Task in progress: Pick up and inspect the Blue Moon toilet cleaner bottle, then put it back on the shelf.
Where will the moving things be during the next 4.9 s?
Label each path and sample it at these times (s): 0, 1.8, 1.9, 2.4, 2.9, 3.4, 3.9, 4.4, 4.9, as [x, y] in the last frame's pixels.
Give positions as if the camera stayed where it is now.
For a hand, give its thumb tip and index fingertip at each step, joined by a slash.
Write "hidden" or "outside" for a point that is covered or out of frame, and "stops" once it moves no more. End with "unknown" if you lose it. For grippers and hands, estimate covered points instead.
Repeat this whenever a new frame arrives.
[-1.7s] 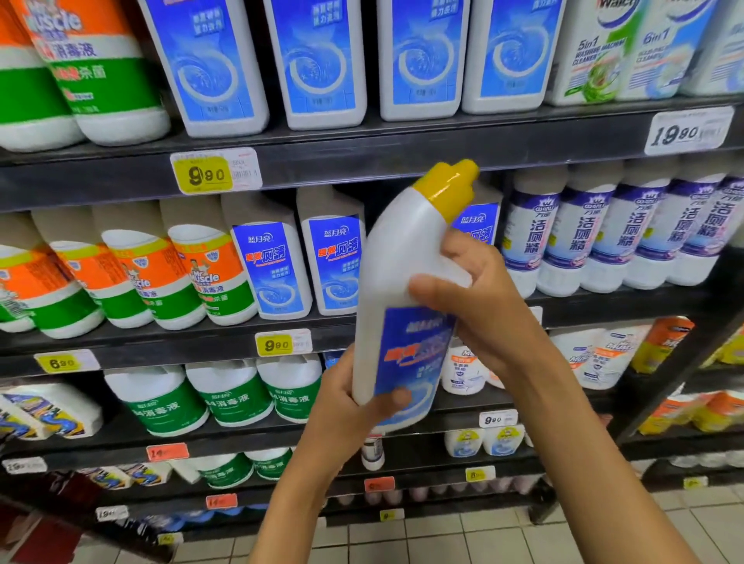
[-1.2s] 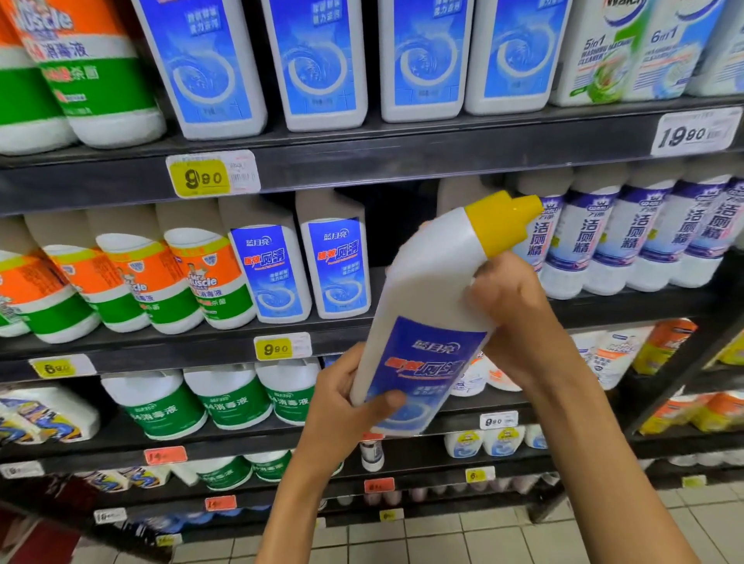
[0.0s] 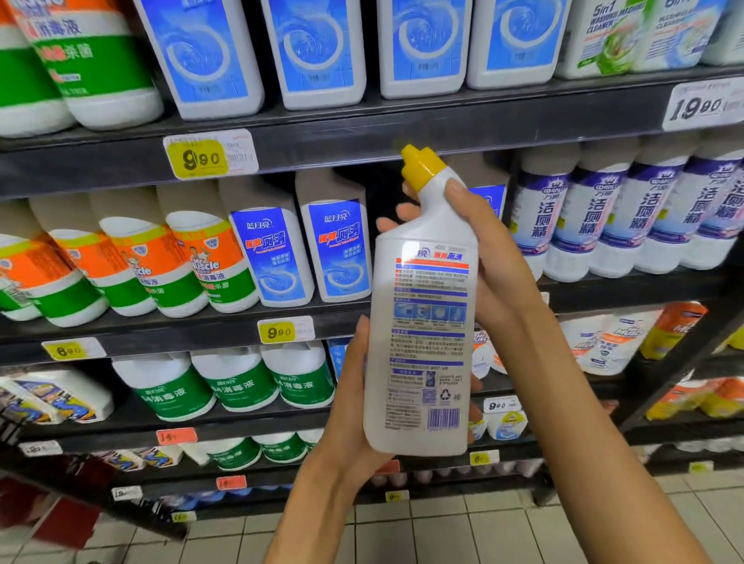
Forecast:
white Blue Moon toilet cleaner bottle with yellow cap: [423, 314] [433, 342] [432, 330] [419, 295] [440, 311] [441, 301] [446, 308] [454, 308] [444, 306]
left hand: [379, 322]/[441, 328] [422, 352]/[451, 338] [420, 353]/[446, 343] [434, 383]/[421, 337] [435, 397]/[425, 340] [408, 331]/[423, 361] [431, 351]/[448, 329] [419, 335]/[438, 336] [458, 382]/[461, 345]
right hand: [443, 191]/[408, 199] [410, 241]/[414, 260] [416, 226]/[420, 247] [415, 283]/[402, 223] [418, 356]/[419, 268] [470, 205]/[443, 204] [448, 207]/[451, 205] [459, 199]/[439, 209] [451, 200]/[429, 209]

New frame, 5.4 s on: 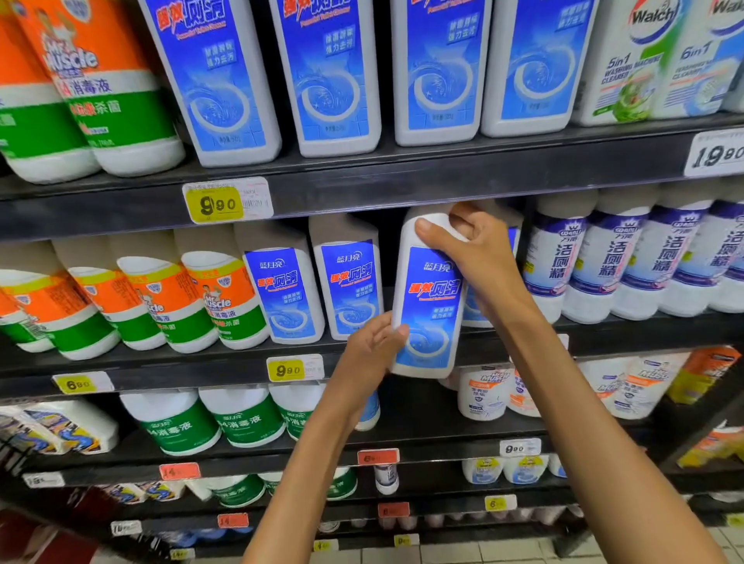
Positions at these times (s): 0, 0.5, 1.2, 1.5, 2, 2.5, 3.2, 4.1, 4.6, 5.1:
white Blue Moon toilet cleaner bottle with yellow cap: [429, 291] [417, 274] [417, 270] [414, 264] stops
white Blue Moon toilet cleaner bottle with yellow cap: [349, 277] [349, 277] [349, 277] [349, 277] [349, 277] [342, 278] [340, 281] [337, 378] [320, 394] [332, 385]
left hand: [408, 329]/[410, 318] [415, 323]/[387, 302] [418, 316]/[389, 297] [407, 336]/[391, 298] [348, 345]/[322, 314] [356, 343]/[323, 309] [353, 349]/[329, 313] [298, 403]/[334, 411] [328, 417]/[359, 445] [285, 386]/[356, 401]
right hand: [416, 223]/[427, 223] [402, 227]/[423, 225] [424, 275]/[441, 238] [421, 268]/[437, 230] [324, 244]/[347, 242] [312, 245]/[356, 243] [317, 243]/[352, 238] [345, 253]/[317, 259] [311, 267]/[301, 262] [336, 248]/[325, 252]

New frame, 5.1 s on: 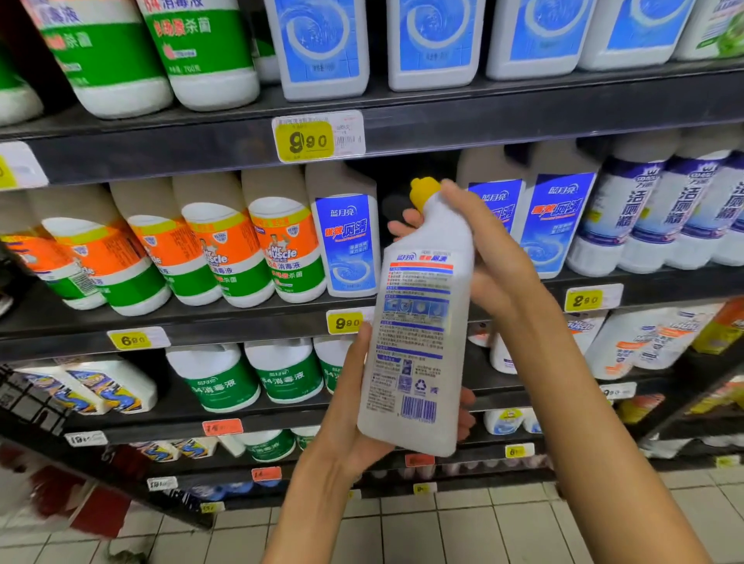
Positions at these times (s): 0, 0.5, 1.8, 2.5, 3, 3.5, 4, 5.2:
white Blue Moon toilet cleaner bottle with yellow cap: [420, 328] [417, 327] [417, 336] [423, 294] [427, 323] [437, 300] [431, 310] [435, 293]
left hand: [377, 327]/[442, 343] [405, 353]/[443, 336] [400, 313]/[449, 311] [431, 366]/[421, 334] [423, 402]/[405, 347] [420, 353]/[414, 329] [385, 322]/[443, 326] [437, 331]/[438, 320]
right hand: [432, 186]/[413, 193] [427, 203]/[410, 227] [405, 272]/[392, 293] [400, 213]/[391, 204] [402, 351]/[378, 283] [441, 188]/[407, 187] [437, 190]/[413, 204] [411, 199]/[427, 244]

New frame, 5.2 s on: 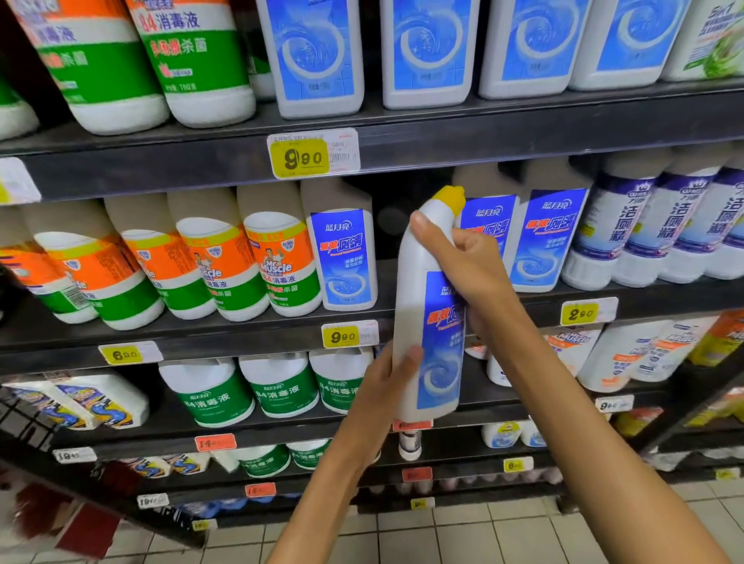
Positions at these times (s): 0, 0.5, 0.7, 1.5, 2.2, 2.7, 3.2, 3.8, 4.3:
white Blue Moon toilet cleaner bottle with yellow cap: [430, 308] [414, 258] [416, 252] [407, 242] [405, 238] [408, 231] [396, 220] stops
white Blue Moon toilet cleaner bottle with yellow cap: [341, 245] [341, 245] [341, 245] [341, 245] [341, 245] [341, 245] [341, 245] [341, 250] [339, 307]
left hand: [433, 348]/[433, 335] [419, 301]/[404, 293] [415, 304]/[393, 288] [417, 325]/[391, 281] [409, 311]/[386, 292] [422, 311]/[383, 277] [353, 315]/[331, 283] [346, 304]/[325, 277] [321, 347]/[339, 345]
right hand: [405, 215]/[422, 259] [394, 205]/[416, 182] [393, 205]/[417, 178] [406, 260]/[435, 206] [382, 220]/[427, 220] [389, 222]/[434, 222] [359, 224]/[382, 196] [323, 218]/[355, 199] [348, 242]/[353, 234]

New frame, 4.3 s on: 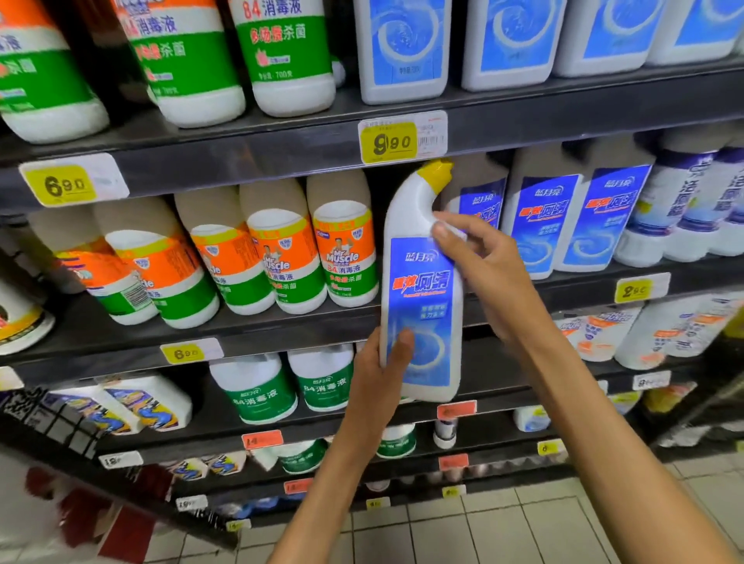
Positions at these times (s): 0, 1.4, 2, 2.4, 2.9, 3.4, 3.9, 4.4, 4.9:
white Blue Moon toilet cleaner bottle with yellow cap: [421, 291] [432, 336] [446, 369] [431, 337] [437, 301] [451, 314] [434, 324] [442, 315] [450, 323]
left hand: [409, 330]/[419, 329] [437, 358]/[470, 398] [407, 303]/[425, 299] [430, 364]/[453, 356] [445, 390]/[425, 346] [422, 384]/[407, 344] [438, 386]/[415, 335] [405, 343]/[438, 341] [408, 329]/[432, 344]
right hand: [435, 225]/[432, 218] [460, 212]/[406, 230] [413, 273]/[395, 305] [414, 232]/[414, 255] [433, 303]/[425, 249] [451, 272]/[432, 206] [435, 211]/[425, 211] [461, 206]/[457, 204] [476, 208]/[448, 209]

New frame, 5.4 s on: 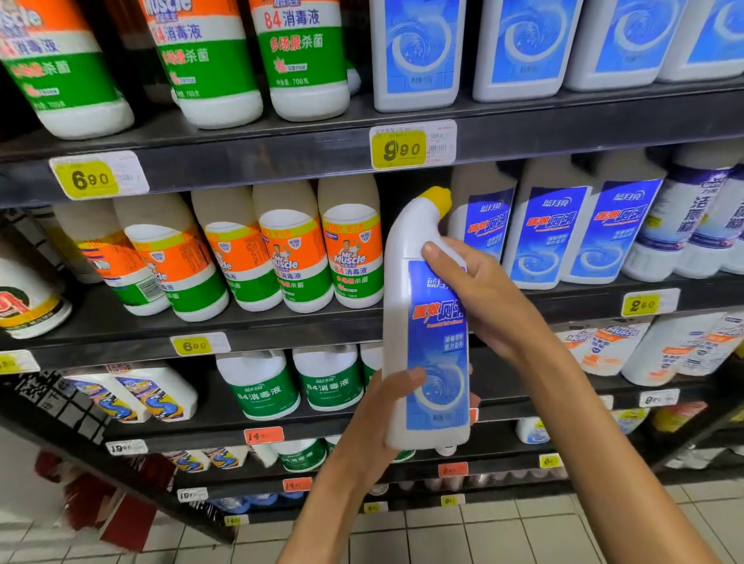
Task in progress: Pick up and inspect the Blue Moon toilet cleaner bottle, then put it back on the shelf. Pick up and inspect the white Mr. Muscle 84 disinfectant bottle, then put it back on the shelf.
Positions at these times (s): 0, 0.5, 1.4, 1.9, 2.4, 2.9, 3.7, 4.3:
white Blue Moon toilet cleaner bottle with yellow cap: [427, 326] [428, 284] [417, 243] [417, 240] [415, 231] stops
white Mr. Muscle 84 disinfectant bottle with orange and green label: [353, 243] [353, 243] [353, 243] [353, 243] [353, 243] [348, 245] [334, 274] [333, 354]
left hand: [438, 382]/[455, 359] [430, 354]/[414, 318] [417, 300]/[383, 276] [423, 286]/[386, 260] [386, 300]/[353, 273] [358, 293]/[327, 263] [367, 337]/[318, 283] [307, 394]/[344, 371]
right hand: [428, 244]/[413, 243] [424, 225]/[432, 217] [411, 224]/[427, 186] [420, 232]/[441, 203] [399, 228]/[409, 189] [319, 205]/[355, 198] [305, 224]/[349, 187] [336, 237]/[315, 240]

